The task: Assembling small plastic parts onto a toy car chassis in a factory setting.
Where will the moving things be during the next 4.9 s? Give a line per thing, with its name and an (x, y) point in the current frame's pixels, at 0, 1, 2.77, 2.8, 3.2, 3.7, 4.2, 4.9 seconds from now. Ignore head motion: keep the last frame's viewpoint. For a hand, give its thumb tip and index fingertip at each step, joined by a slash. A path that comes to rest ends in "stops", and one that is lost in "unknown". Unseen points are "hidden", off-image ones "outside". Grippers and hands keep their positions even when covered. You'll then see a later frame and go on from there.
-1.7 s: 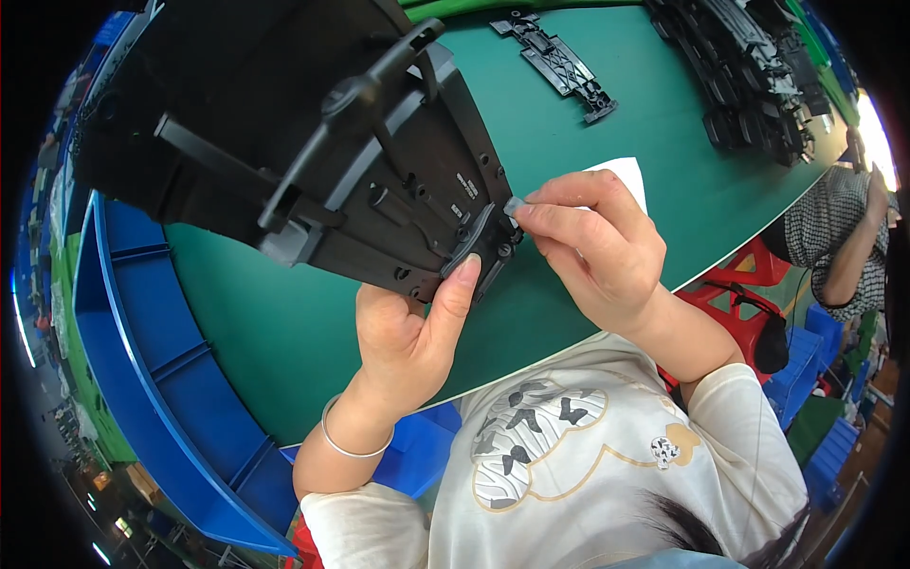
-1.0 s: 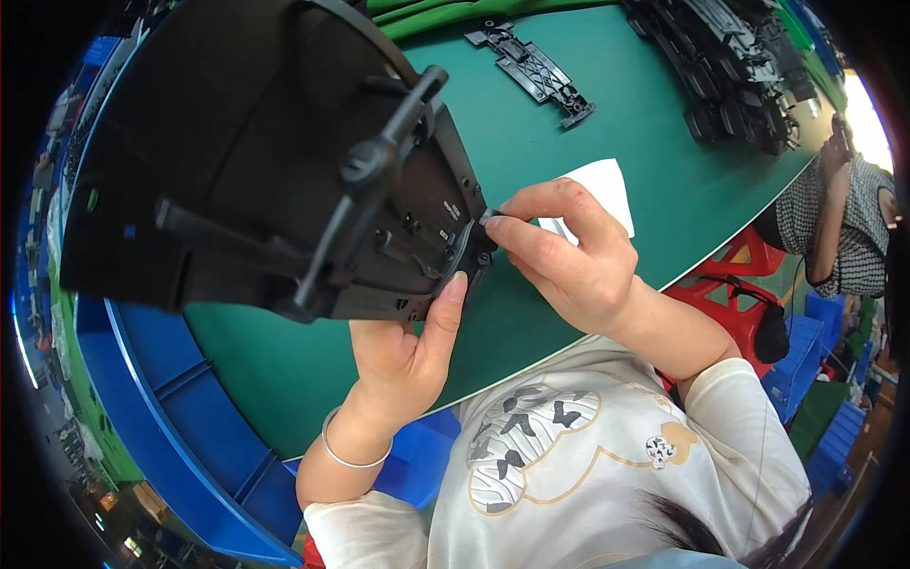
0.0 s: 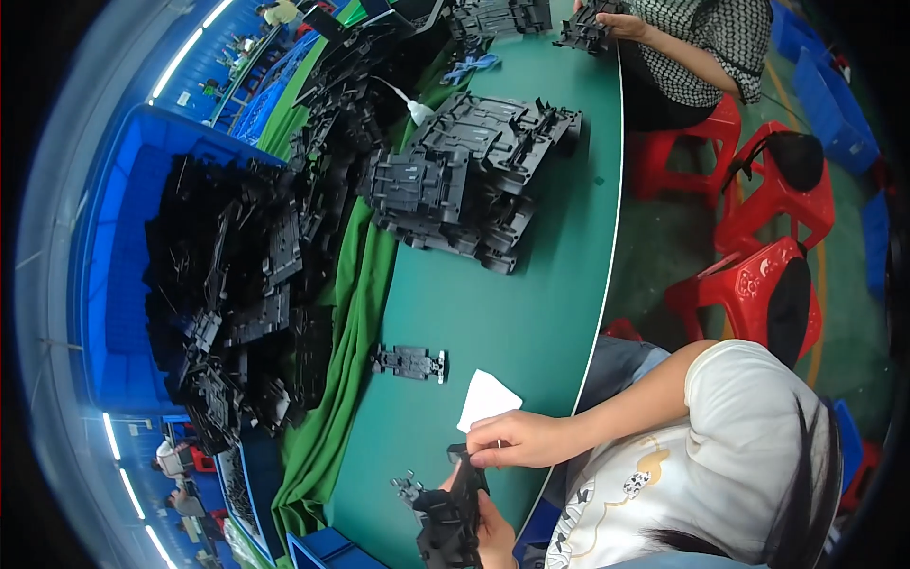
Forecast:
black toy car chassis: (452, 519) (485, 493) outside outside (439, 538) (438, 517) (452, 542) (459, 539)
small dark plastic flap: hidden hidden hidden hidden hidden (480, 429) (478, 475) (482, 468)
left hand: (478, 492)/(455, 482) (511, 440)/(490, 433) (486, 547)/(454, 542) (482, 545)/(451, 538) (475, 535)/(452, 520) (488, 513)/(460, 498) (498, 504)/(480, 496) (507, 500)/(490, 489)
right hand: (475, 465)/(485, 463) (525, 392)/(523, 395) (462, 504)/(468, 495) (448, 489)/(449, 480) (418, 451)/(414, 443) (483, 425)/(476, 430) (480, 479)/(497, 473) (486, 468)/(500, 469)

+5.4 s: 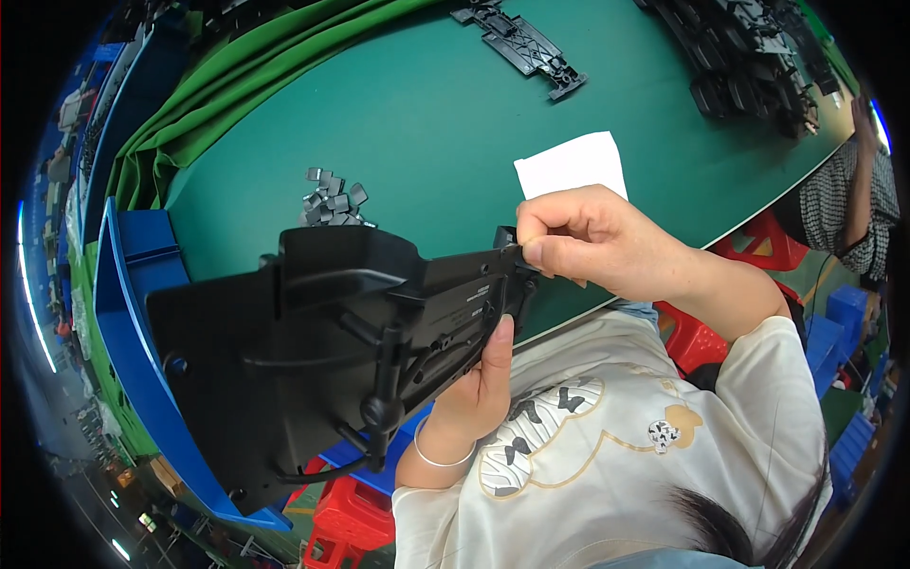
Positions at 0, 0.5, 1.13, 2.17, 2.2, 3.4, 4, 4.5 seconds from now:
black toy car chassis: (377, 349) (360, 327) (371, 366) (366, 359) (366, 360) (384, 397) (481, 401) (504, 386)
small dark plastic flap: (518, 253) (508, 252) (505, 249) (503, 251) (503, 251) (482, 249) (483, 277) (491, 307)
left hand: (507, 326)/(501, 291) (496, 318)/(488, 288) (505, 327)/(497, 302) (505, 318)/(511, 295) (505, 319)/(512, 296) (517, 328)/(500, 284) (521, 329)/(465, 294) (467, 378)/(470, 326)
right hand: (530, 252)/(545, 274) (517, 252)/(532, 271) (511, 249)/(524, 269) (512, 245)/(530, 267) (513, 245)/(530, 267) (505, 243)/(506, 246) (496, 282)/(499, 267) (501, 307)/(502, 295)

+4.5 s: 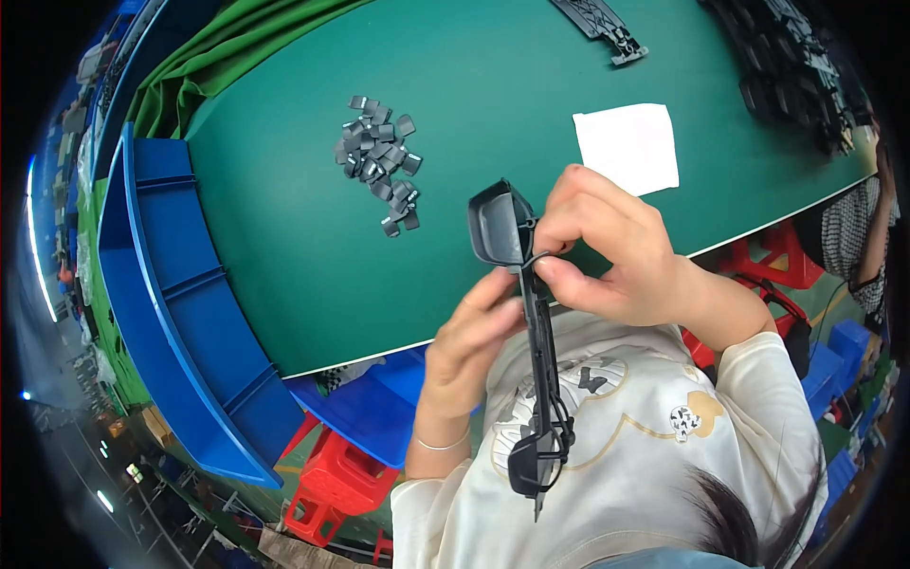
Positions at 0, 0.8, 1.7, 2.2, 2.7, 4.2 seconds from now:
black toy car chassis: (537, 349) (495, 333) (453, 317) (445, 322) (450, 321) (515, 313)
small dark plastic flap: (539, 257) (605, 213) (487, 67) stops
small dark plastic flap: hidden hidden (604, 109) (618, 153) (624, 149) (556, 195)
left hand: (495, 337)/(505, 281) (471, 353)/(465, 245) (374, 283)/(424, 243) (393, 311)/(431, 234) (394, 285)/(456, 231) (435, 264)/(514, 182)
right hand: (545, 262)/(552, 246) (615, 218)/(618, 206) (611, 104)/(613, 96) (643, 162)/(640, 147) (651, 156)/(645, 145) (581, 205)/(585, 190)

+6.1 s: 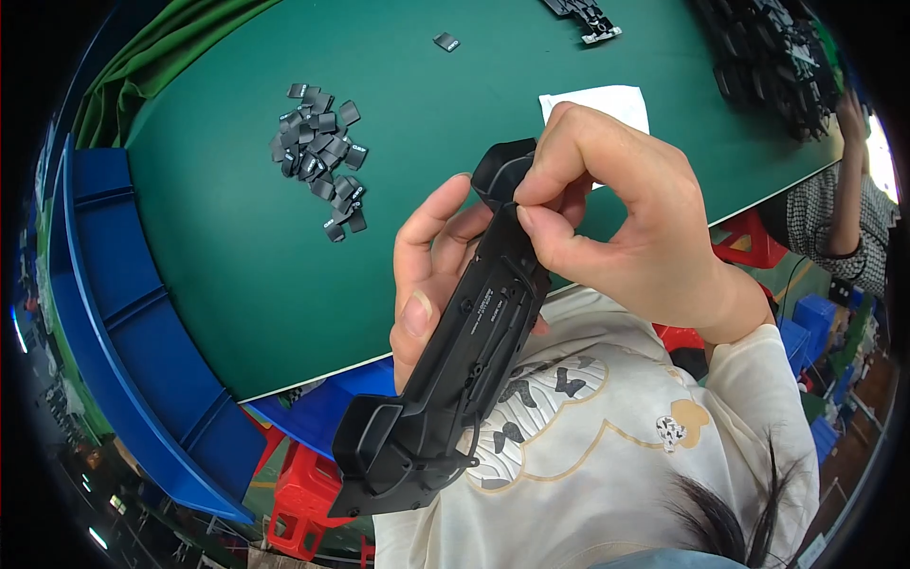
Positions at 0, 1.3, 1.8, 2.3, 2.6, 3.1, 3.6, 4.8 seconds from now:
black toy car chassis: (466, 334) (480, 337) (477, 333) (483, 332) (486, 333) (499, 341) (498, 336) (522, 339)
small dark plastic flap: (512, 205) (521, 199) (531, 205) (529, 201) (530, 200) (535, 204) (537, 196) (545, 188)
left hand: (415, 299)/(457, 179) (457, 300)/(465, 177) (453, 298)/(466, 180) (457, 291)/(474, 173) (466, 295)/(473, 174) (490, 298)/(476, 166) (484, 288)/(477, 165) (519, 288)/(491, 162)
right hand: (541, 214)/(548, 203) (537, 202)/(562, 187) (560, 217)/(564, 205) (556, 210)/(567, 208) (558, 210)/(569, 208) (564, 211)/(577, 209) (562, 207)/(576, 201) (568, 192)/(586, 180)

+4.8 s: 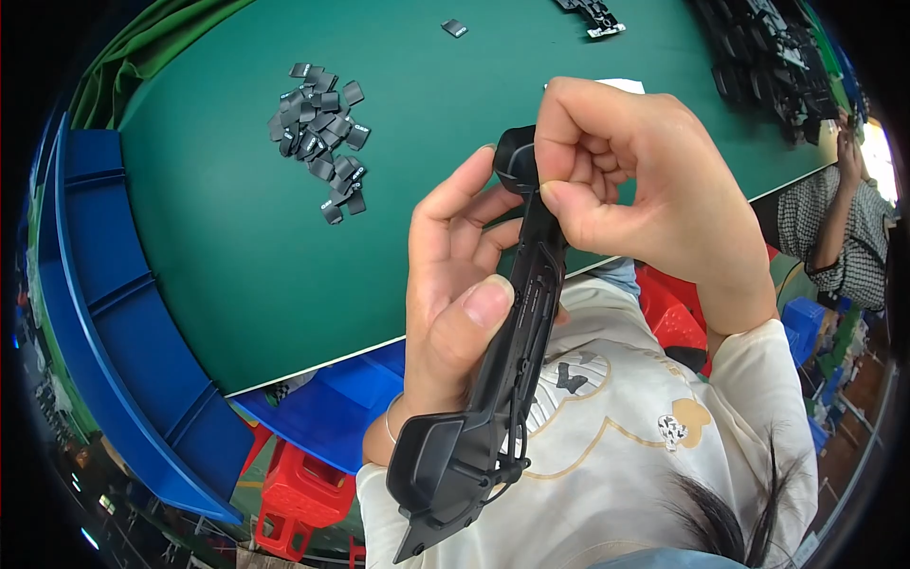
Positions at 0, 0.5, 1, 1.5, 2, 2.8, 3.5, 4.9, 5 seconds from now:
black toy car chassis: (509, 339) (522, 340) (520, 333) (513, 322) (512, 315) (482, 319) (451, 327) (508, 146) (507, 129)
small dark plastic flap: (537, 188) (545, 182) (540, 175) (564, 176) (561, 165) (533, 155) (540, 149) (606, 145) (609, 129)
left hand: (509, 286)/(484, 160) (521, 283)/(494, 157) (521, 270)/(492, 153) (512, 250)/(485, 152) (508, 238)/(504, 155) (450, 205)/(495, 151) (587, 285)/(475, 179) (474, 148)/(512, 140) (463, 121)/(510, 128)
right hand: (560, 193)/(580, 182) (570, 191)/(588, 179) (560, 180)/(580, 178) (582, 195)/(582, 174) (583, 181)/(601, 179) (554, 165)/(577, 161) (555, 170)/(574, 177) (634, 146)/(635, 141) (642, 137)/(640, 134)

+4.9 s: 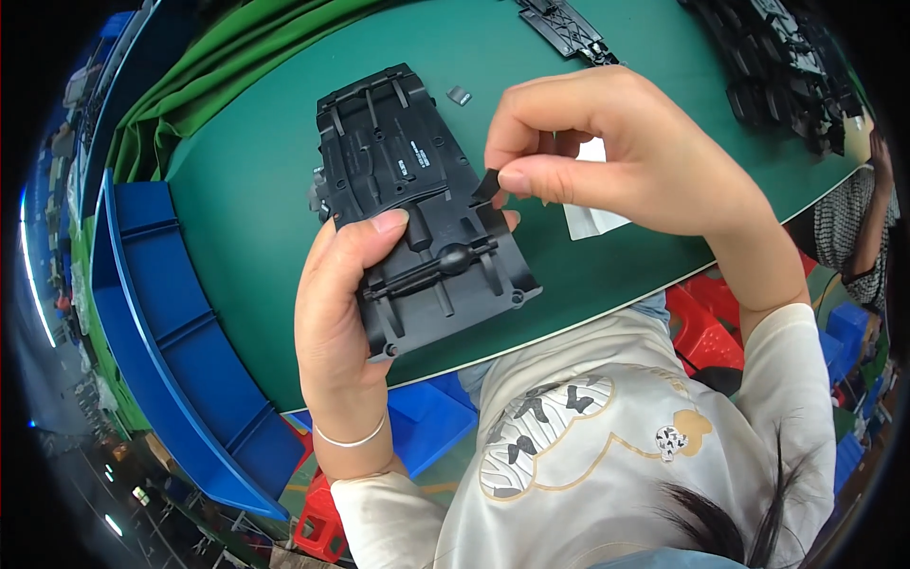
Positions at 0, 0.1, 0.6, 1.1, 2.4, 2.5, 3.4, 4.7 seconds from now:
black toy car chassis: (412, 199) (412, 185) (355, 157) (350, 162) (265, 146) (264, 146) (264, 147) (301, 146)
small dark plastic flap: (486, 186) (485, 172) (414, 156) (410, 162) (411, 157) (410, 157) (406, 164) (452, 81)
left hand: (372, 210)/(427, 190) (361, 193)/(428, 179) (344, 182)/(362, 155) (349, 187)/(359, 162) (345, 209)/(315, 152) (344, 209)/(315, 152) (352, 208)/(335, 165) (338, 190)/(332, 151)
right hand: (514, 182)/(521, 176) (518, 173)/(525, 168) (443, 148)/(445, 139) (441, 153)/(438, 141) (448, 148)/(440, 146) (445, 149)/(438, 147) (439, 156)/(437, 163) (474, 90)/(454, 67)

